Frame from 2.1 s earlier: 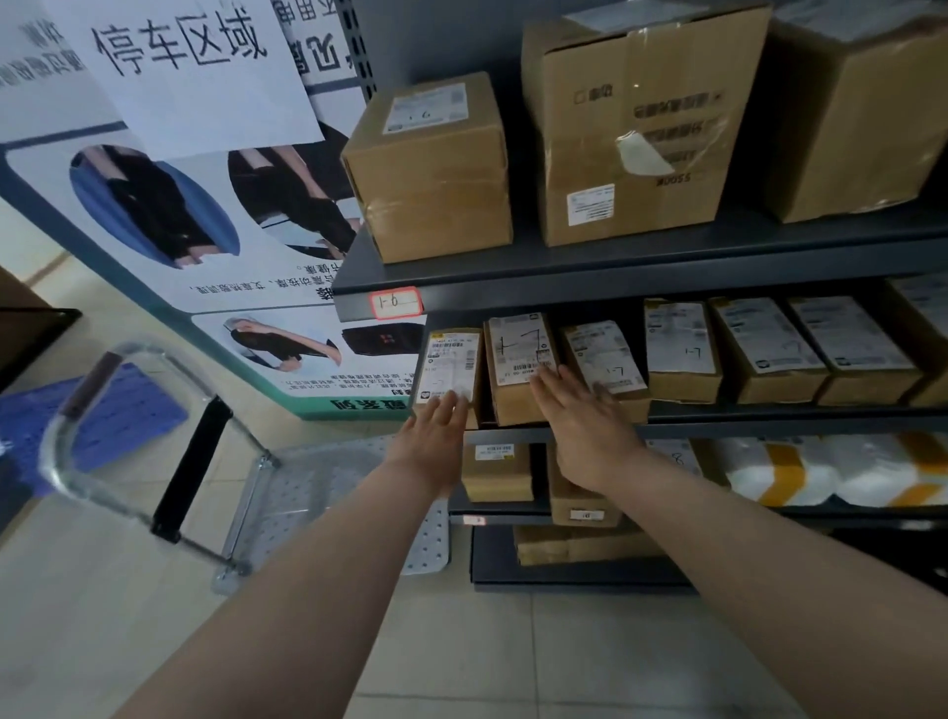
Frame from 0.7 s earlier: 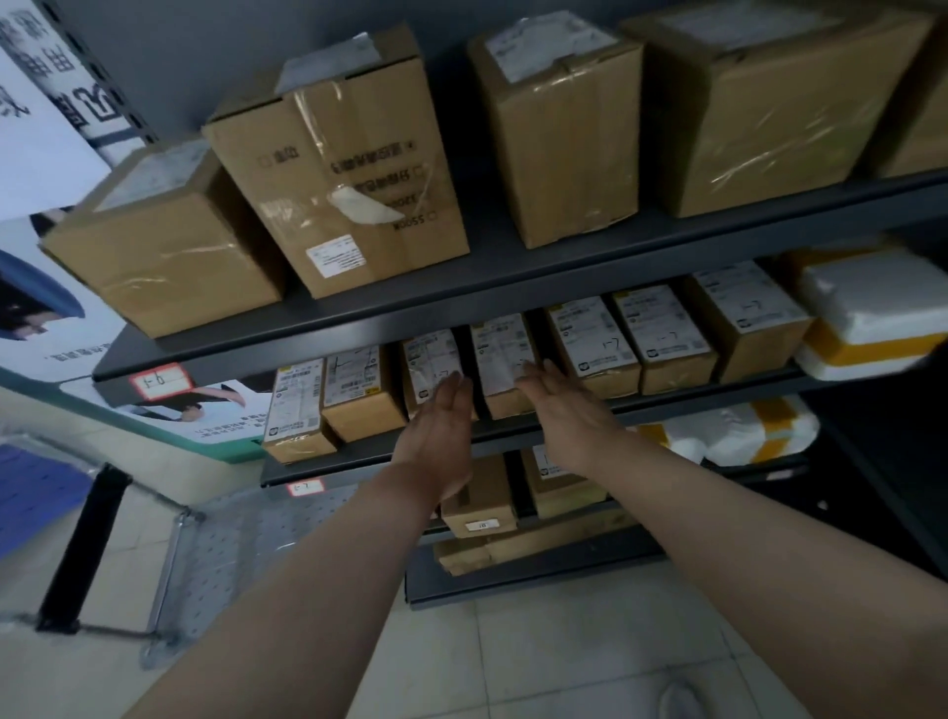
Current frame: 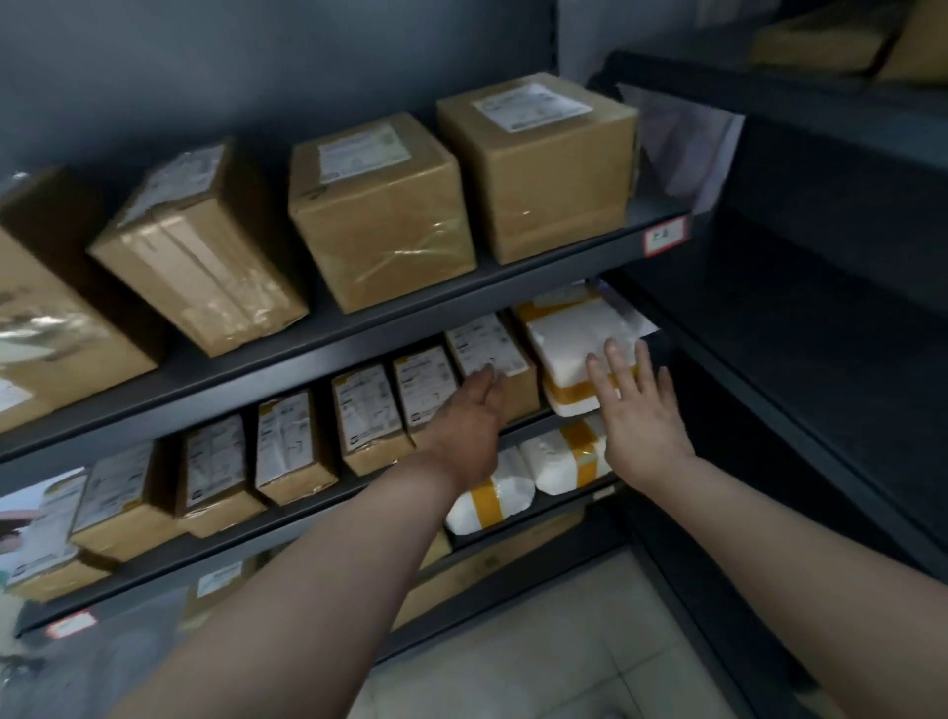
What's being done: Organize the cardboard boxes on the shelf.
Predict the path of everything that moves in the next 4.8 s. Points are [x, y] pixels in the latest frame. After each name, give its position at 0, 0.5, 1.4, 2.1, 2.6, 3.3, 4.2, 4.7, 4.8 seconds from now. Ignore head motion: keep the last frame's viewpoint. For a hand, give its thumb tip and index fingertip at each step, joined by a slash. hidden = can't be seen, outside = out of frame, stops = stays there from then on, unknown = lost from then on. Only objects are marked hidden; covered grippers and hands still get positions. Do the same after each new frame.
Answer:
large printed cardboard box: [52, 319] [52, 319] [52, 319] [52, 319] [52, 319] [52, 319] [52, 319] [52, 319] [24, 303]
left hand: [477, 428]/[496, 360] [487, 425]/[501, 347] [295, 702]/[310, 619] [318, 654]/[321, 587] [315, 642]/[317, 576] [213, 677]/[192, 594] outside outside outside
right hand: [621, 420]/[599, 344] [598, 401]/[573, 329] [455, 614]/[418, 553] [414, 590]/[381, 549] [404, 590]/[370, 545] [268, 645]/[255, 563] outside outside outside

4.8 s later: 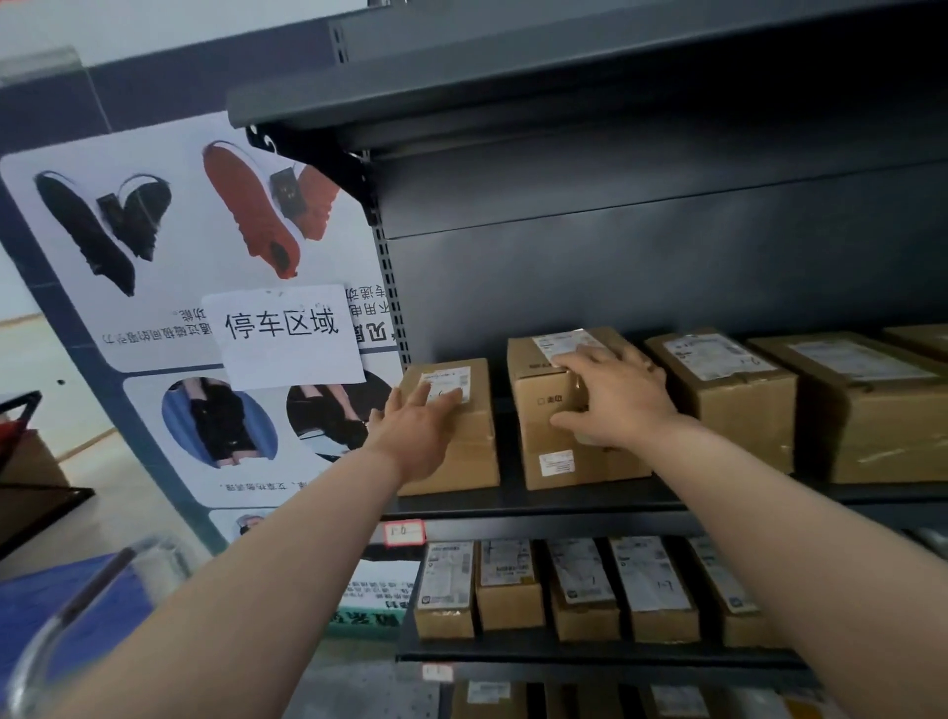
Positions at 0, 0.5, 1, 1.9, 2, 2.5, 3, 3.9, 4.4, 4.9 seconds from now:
large printed cardboard box: [575, 408] [544, 429] [537, 425] [520, 411] stops
narrow taped cardboard box: [729, 397] [729, 397] [729, 397] [728, 413] [731, 414] [668, 421] [642, 420] [633, 407] stops
medium cardboard box with shiny tape: [862, 403] [862, 403] [862, 403] [851, 408] [851, 407] [766, 410] [741, 414] [754, 424] stops
wide plain cardboard box: [921, 341] [921, 341] [921, 341] [921, 341] [921, 341] [921, 341] [921, 341] outside [890, 403] [893, 419]
left hand: [444, 429]/[458, 384] [414, 442]/[442, 407] [407, 445]/[438, 406] [754, 390]/[758, 342] [764, 392]/[769, 358] [686, 393]/[710, 365] [652, 402]/[679, 361] [819, 416]/[786, 391] [814, 422]/[784, 390] [790, 444]/[792, 373]
right hand: [550, 414]/[553, 352] [525, 407]/[521, 375] [523, 403]/[512, 366] [845, 422]/[854, 351] [844, 414]/[838, 359] [752, 409]/[732, 369] [720, 414]/[704, 370] outside/[911, 367] [888, 413]/[842, 366] [878, 471]/[846, 399]

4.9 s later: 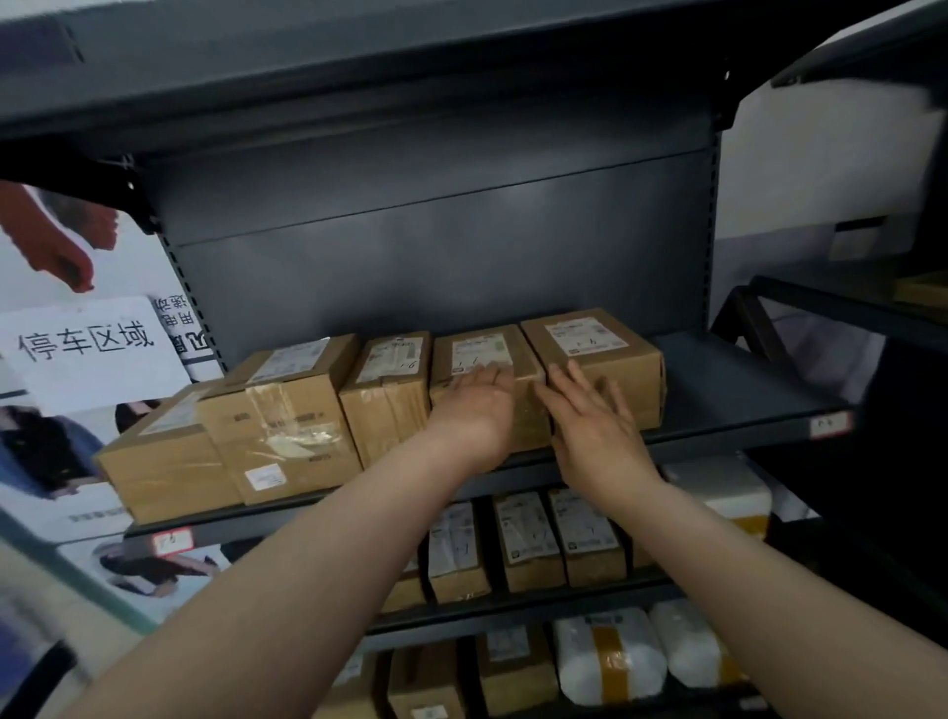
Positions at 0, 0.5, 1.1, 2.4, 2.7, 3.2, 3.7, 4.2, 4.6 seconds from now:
small tall labeled box: [406, 586] [406, 586] [406, 586] [318, 574] stops
small labeled cardboard box: [456, 551] [456, 551] [456, 551] [456, 551] [456, 551] [456, 551] [399, 556] [386, 560] [380, 563]
small labeled cardboard box: [527, 540] [527, 540] [527, 540] [527, 540] [527, 540] [527, 540] [450, 547] [428, 553] [432, 555]
left hand: [499, 414]/[505, 353] [397, 564]/[395, 489] outside/[252, 652] [223, 635]/[272, 589] [213, 644]/[266, 595] [252, 608]/[282, 548] [374, 598]/[409, 548] [360, 596]/[400, 565] [402, 578]/[424, 535]
right hand: [562, 430]/[537, 372] [500, 568]/[496, 517] [378, 693]/[376, 625] [308, 612]/[285, 580] [304, 617]/[283, 578] [358, 612]/[340, 554] [461, 602]/[448, 548] [437, 612]/[420, 560] [487, 594]/[472, 544]

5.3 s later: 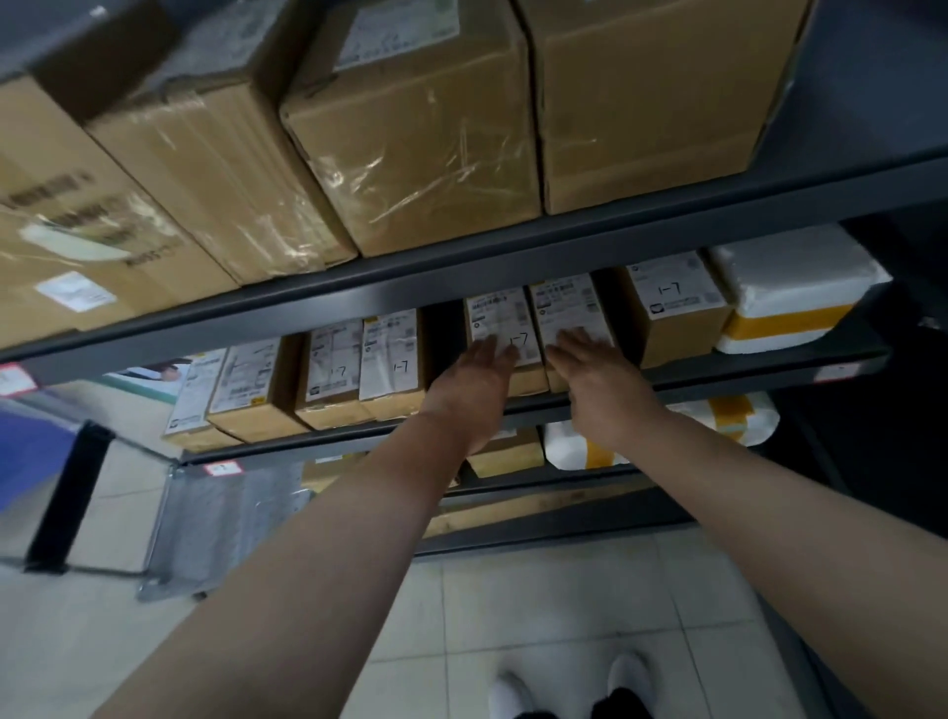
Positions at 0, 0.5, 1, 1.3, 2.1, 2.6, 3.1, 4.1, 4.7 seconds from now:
small labeled cardboard box: [504, 338] [463, 349] stops
small labeled cardboard box: [573, 323] [530, 334] stops
taller labeled cardboard box: [675, 304] [675, 304] [675, 304] [668, 300] [604, 315] [595, 320] [616, 329] stops
white foam box with yellow tape: [792, 286] [792, 286] [792, 286] [767, 278] [674, 296] [664, 299] [695, 286] stops
small brown box with barcode: [424, 465] [424, 465] [424, 465] [424, 465] [424, 465] [424, 465] [424, 465] [424, 465] [400, 452]
left hand: [480, 393]/[512, 332] [424, 398]/[468, 343] [516, 379]/[540, 312] [641, 354]/[676, 282] [589, 358]/[636, 294] [571, 368]/[624, 304] [466, 466]/[500, 399] [338, 523]/[345, 470] [332, 509]/[348, 452]
right hand: [578, 386]/[547, 334] [532, 405]/[497, 351] [645, 386]/[619, 315] [795, 379]/[779, 284] [721, 348]/[701, 275] [708, 356]/[691, 275] [579, 460]/[572, 395] [415, 496]/[400, 453] [398, 492]/[380, 455]

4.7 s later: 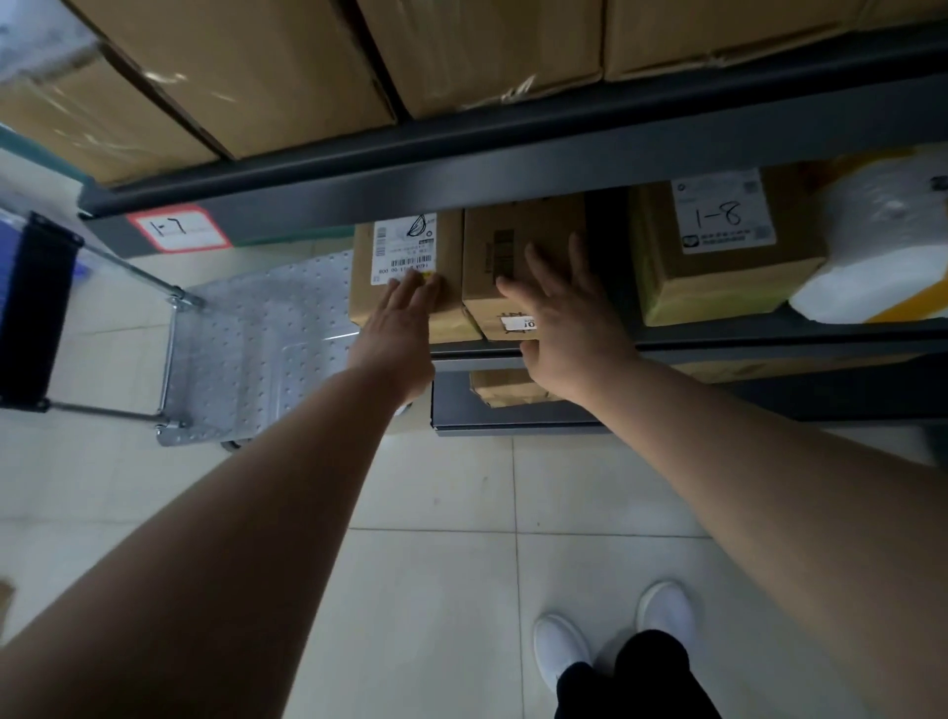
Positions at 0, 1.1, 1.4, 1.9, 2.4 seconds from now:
small brown box with barcode: [518, 270] [540, 268] stops
small box marked 1-8: [723, 240] [717, 246] [684, 252] [668, 247] [668, 247]
white parcel with yellow stripe: [881, 240] [910, 239] [880, 245] [864, 239] [864, 239]
left hand: [404, 356]/[430, 261] [710, 311]/[783, 225] [661, 316]/[739, 239] [777, 334]/[859, 225] [928, 308]/outside
right hand: [524, 335]/[495, 266] [880, 311]/[909, 197] [842, 333]/[871, 208] [923, 377]/outside outside

